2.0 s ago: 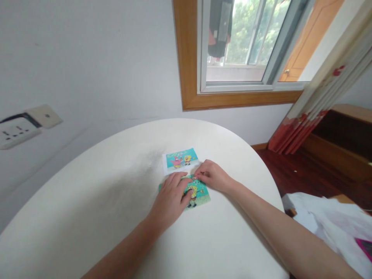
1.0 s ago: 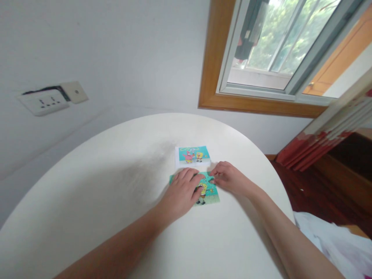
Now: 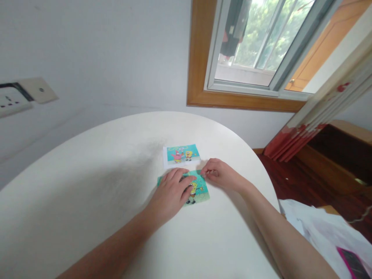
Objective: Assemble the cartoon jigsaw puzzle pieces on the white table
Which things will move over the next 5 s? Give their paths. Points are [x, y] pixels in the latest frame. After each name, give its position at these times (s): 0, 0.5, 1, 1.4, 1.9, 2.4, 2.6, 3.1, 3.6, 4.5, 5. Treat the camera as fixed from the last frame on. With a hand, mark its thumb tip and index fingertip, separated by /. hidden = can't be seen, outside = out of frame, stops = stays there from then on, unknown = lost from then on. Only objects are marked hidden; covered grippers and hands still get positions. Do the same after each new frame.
cartoon jigsaw puzzle: [189, 188] [189, 188] [189, 188] [189, 188] [179, 192] [178, 193] [179, 195] [194, 190] [226, 168] stops
left hand: [190, 186]/[194, 181] [190, 186]/[195, 181] [185, 177]/[192, 172] [152, 200]/[157, 175] [159, 208]/[164, 184] [152, 190]/[158, 175] [136, 184]/[142, 170] [137, 185]/[143, 171] [140, 184]/[144, 170] [144, 232]/[148, 202] [145, 231]/[148, 202]
right hand: [208, 175]/[200, 176] [207, 176]/[199, 179] [210, 172]/[201, 172] [214, 174]/[205, 162] [199, 221]/[193, 193] [190, 207]/[187, 187] [159, 233]/[163, 196] [175, 225]/[178, 192] [214, 184]/[212, 170] unknown

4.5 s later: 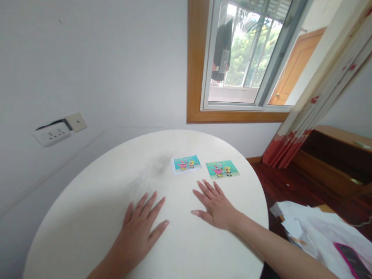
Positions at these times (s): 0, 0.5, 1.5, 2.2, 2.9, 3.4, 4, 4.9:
cartoon jigsaw puzzle: [223, 170] [223, 170] [219, 170] [182, 198] stops
left hand: [163, 223]/[164, 201] [164, 222]/[165, 201] [169, 217]/[174, 200] [173, 196]/[176, 185] [179, 192]/[174, 191] [178, 189]/[173, 189] [178, 188]/[177, 191] [175, 190]/[176, 190]

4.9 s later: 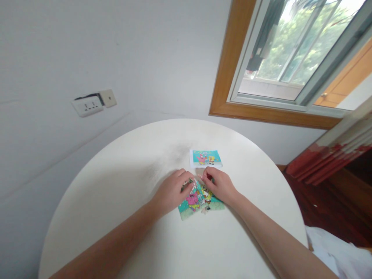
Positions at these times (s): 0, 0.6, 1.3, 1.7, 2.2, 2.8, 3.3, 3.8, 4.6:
cartoon jigsaw puzzle: [199, 198] [202, 195] [200, 190] [196, 189] [196, 190] [199, 192] [197, 192] [192, 192] [198, 191]
left hand: [191, 184]/[192, 183] [203, 208]/[198, 193] [192, 183]/[196, 181] [188, 185]/[196, 178] [192, 192]/[198, 180] [195, 182]/[195, 187] [189, 183]/[194, 175] [178, 212]/[185, 190] [188, 191]/[192, 192]
right hand: [202, 176]/[206, 182] [213, 206]/[207, 189] [212, 182]/[203, 181] [197, 196]/[196, 179] [200, 190]/[199, 190] [209, 182]/[201, 178] [210, 187]/[203, 179] [202, 195]/[201, 186] [201, 191]/[199, 185]

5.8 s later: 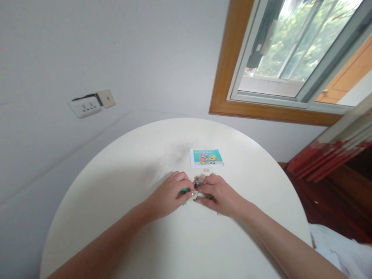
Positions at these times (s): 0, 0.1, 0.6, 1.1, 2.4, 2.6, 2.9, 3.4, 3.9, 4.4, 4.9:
cartoon jigsaw puzzle: [196, 191] [196, 190] [199, 192] [202, 193] [202, 194] [202, 194] [203, 194] [204, 192] [206, 192] [207, 193] [204, 193]
left hand: [192, 193]/[192, 195] [192, 188]/[191, 191] [189, 180]/[188, 185] [191, 186]/[191, 190] [195, 184]/[194, 190] [196, 185]/[196, 190] [195, 184]/[194, 188] [193, 185]/[193, 185] [194, 185]/[197, 183] [197, 191]/[202, 189] [199, 195]/[205, 185]
right hand: [198, 203]/[196, 198] [197, 200]/[196, 196] [204, 186]/[202, 188] [215, 191]/[208, 189] [212, 195]/[209, 191] [202, 195]/[200, 187] [207, 187]/[210, 188] [222, 208]/[213, 185] [221, 212]/[217, 191] [218, 208]/[218, 198] [207, 186]/[205, 185]

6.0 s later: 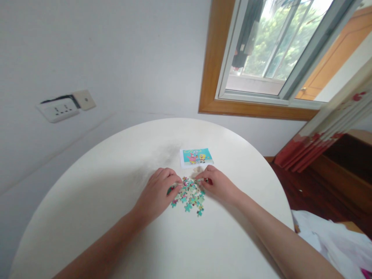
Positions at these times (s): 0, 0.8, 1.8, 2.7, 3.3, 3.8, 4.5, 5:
teal puzzle piece: [226, 197] [226, 197] [226, 197] [226, 197] [226, 197] [226, 197] [216, 190] hidden
left hand: [180, 184]/[181, 186] [174, 196]/[183, 188] [184, 190]/[187, 187] [177, 183]/[182, 181] stops
right hand: [203, 183]/[196, 180] [205, 183]/[197, 184] [202, 173]/[199, 170] [202, 176]/[197, 171] [201, 180]/[200, 180] [222, 177]/[215, 175] [219, 193]/[216, 195] [200, 191]/[198, 192]

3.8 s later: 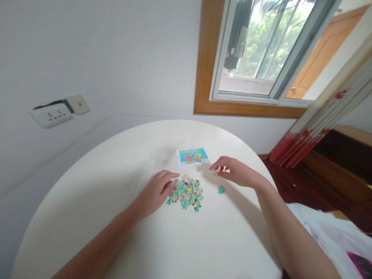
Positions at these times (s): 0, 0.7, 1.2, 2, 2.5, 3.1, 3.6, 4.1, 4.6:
cartoon jigsaw puzzle: [185, 192] [185, 192] [185, 192] [185, 192] [185, 192] [192, 192] [157, 186] [138, 184] [134, 187]
teal puzzle piece: [221, 190] [211, 187] hidden hidden hidden hidden hidden hidden hidden
left hand: [173, 182]/[180, 177] [176, 184]/[181, 179] [174, 182]/[180, 178] [178, 184]/[183, 178] [178, 185]/[184, 178] [202, 196]/[207, 186] [164, 185]/[168, 179] [136, 167]/[143, 169] [120, 162]/[129, 163]
right hand: [217, 174]/[209, 172] [214, 189]/[212, 192] [196, 188]/[194, 189] [206, 213]/[207, 213] [201, 189]/[196, 191] [211, 180]/[208, 181] [178, 190]/[178, 170] unknown

